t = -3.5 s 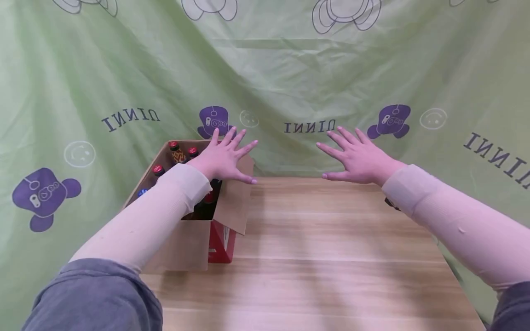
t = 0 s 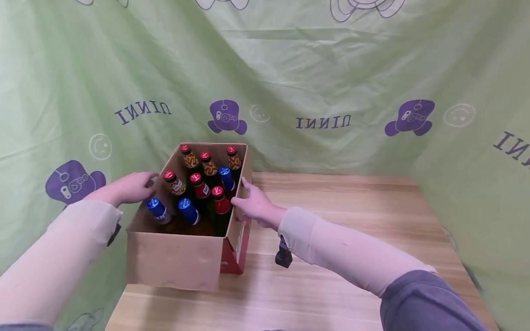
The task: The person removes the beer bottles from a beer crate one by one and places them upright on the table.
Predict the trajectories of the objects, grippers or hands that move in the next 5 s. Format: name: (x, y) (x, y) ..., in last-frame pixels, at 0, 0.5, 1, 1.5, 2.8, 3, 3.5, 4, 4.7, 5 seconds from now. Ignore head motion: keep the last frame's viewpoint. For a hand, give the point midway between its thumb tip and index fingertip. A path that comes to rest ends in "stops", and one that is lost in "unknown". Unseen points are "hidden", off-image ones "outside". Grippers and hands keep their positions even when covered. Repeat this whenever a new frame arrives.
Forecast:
green bottle with red neck label: (222, 213) (222, 213) (222, 213) (222, 213) (210, 207) (203, 196) (204, 146) (282, 159) (282, 181) (280, 185)
right hand: (236, 189) (238, 190) (230, 185) (218, 194) (207, 187) (200, 172) (216, 73) (283, 110) (288, 151) (285, 156)

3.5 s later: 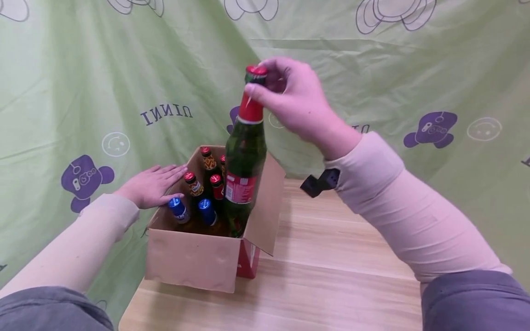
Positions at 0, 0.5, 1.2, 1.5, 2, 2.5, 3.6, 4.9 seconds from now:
green bottle with red neck label: (246, 152) (308, 166) (302, 187) (299, 190) (298, 191) stops
clear beer bottle with blue neck: (234, 215) (234, 215) (234, 215) (234, 215) (234, 215) (234, 215) (234, 215) (245, 194)
right hand: (248, 82) (307, 118) (306, 157) (303, 162) (301, 165) (302, 165) (253, 166) (240, 181)

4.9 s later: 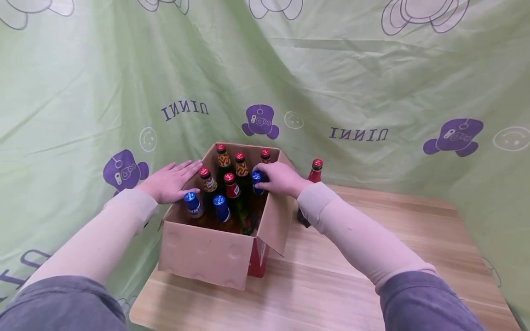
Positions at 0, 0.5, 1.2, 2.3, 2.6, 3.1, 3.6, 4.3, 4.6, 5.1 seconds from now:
clear beer bottle with blue neck: (258, 193) (258, 194) (257, 185) (310, 159) (339, 192) (359, 207) (354, 207) (344, 202) stops
right hand: (254, 180) (254, 180) (250, 161) (304, 74) (338, 134) (364, 167) (363, 172) (352, 168) (348, 168) (345, 169)

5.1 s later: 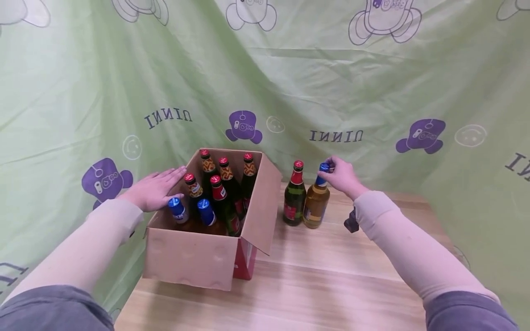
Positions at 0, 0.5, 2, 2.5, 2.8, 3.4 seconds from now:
clear beer bottle with blue neck: (317, 200) (314, 187) stops
green bottle with yellow patterned neck: (248, 181) (248, 181) (248, 183) (247, 177) (245, 158) (261, 124)
right hand: (323, 169) (296, 150) (246, 163) (242, 149) (237, 127) (264, 61)

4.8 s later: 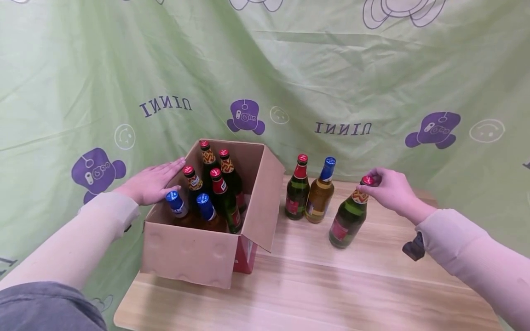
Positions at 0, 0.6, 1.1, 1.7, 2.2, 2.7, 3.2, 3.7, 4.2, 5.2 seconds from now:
green bottle with yellow patterned neck: (350, 215) (356, 202) (349, 197) (342, 195) (350, 193) stops
clear beer bottle with blue neck: (211, 218) (211, 218) (211, 218) (211, 218) (211, 218) (211, 218) (211, 218) (209, 220) (213, 220) (251, 151)
right hand: (364, 185) (372, 174) (364, 168) (355, 167) (319, 142) (250, 163) (211, 195) (200, 208) (203, 208) (252, 82)

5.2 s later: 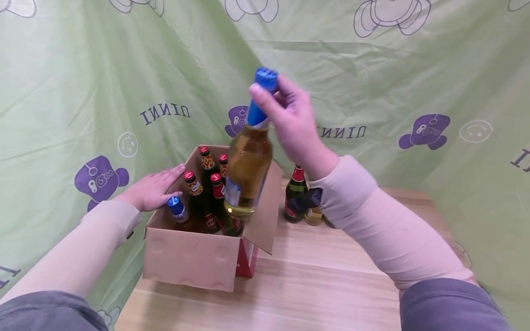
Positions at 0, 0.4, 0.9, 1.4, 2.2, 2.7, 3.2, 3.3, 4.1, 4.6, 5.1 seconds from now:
clear beer bottle with blue neck: (249, 156) (321, 188) (360, 213) (389, 213) (379, 205) (372, 198) stops
right hand: (249, 92) (315, 132) (367, 173) (402, 178) (396, 174) (385, 171) (381, 165) (378, 155) (272, 143) (225, 169) (209, 181)

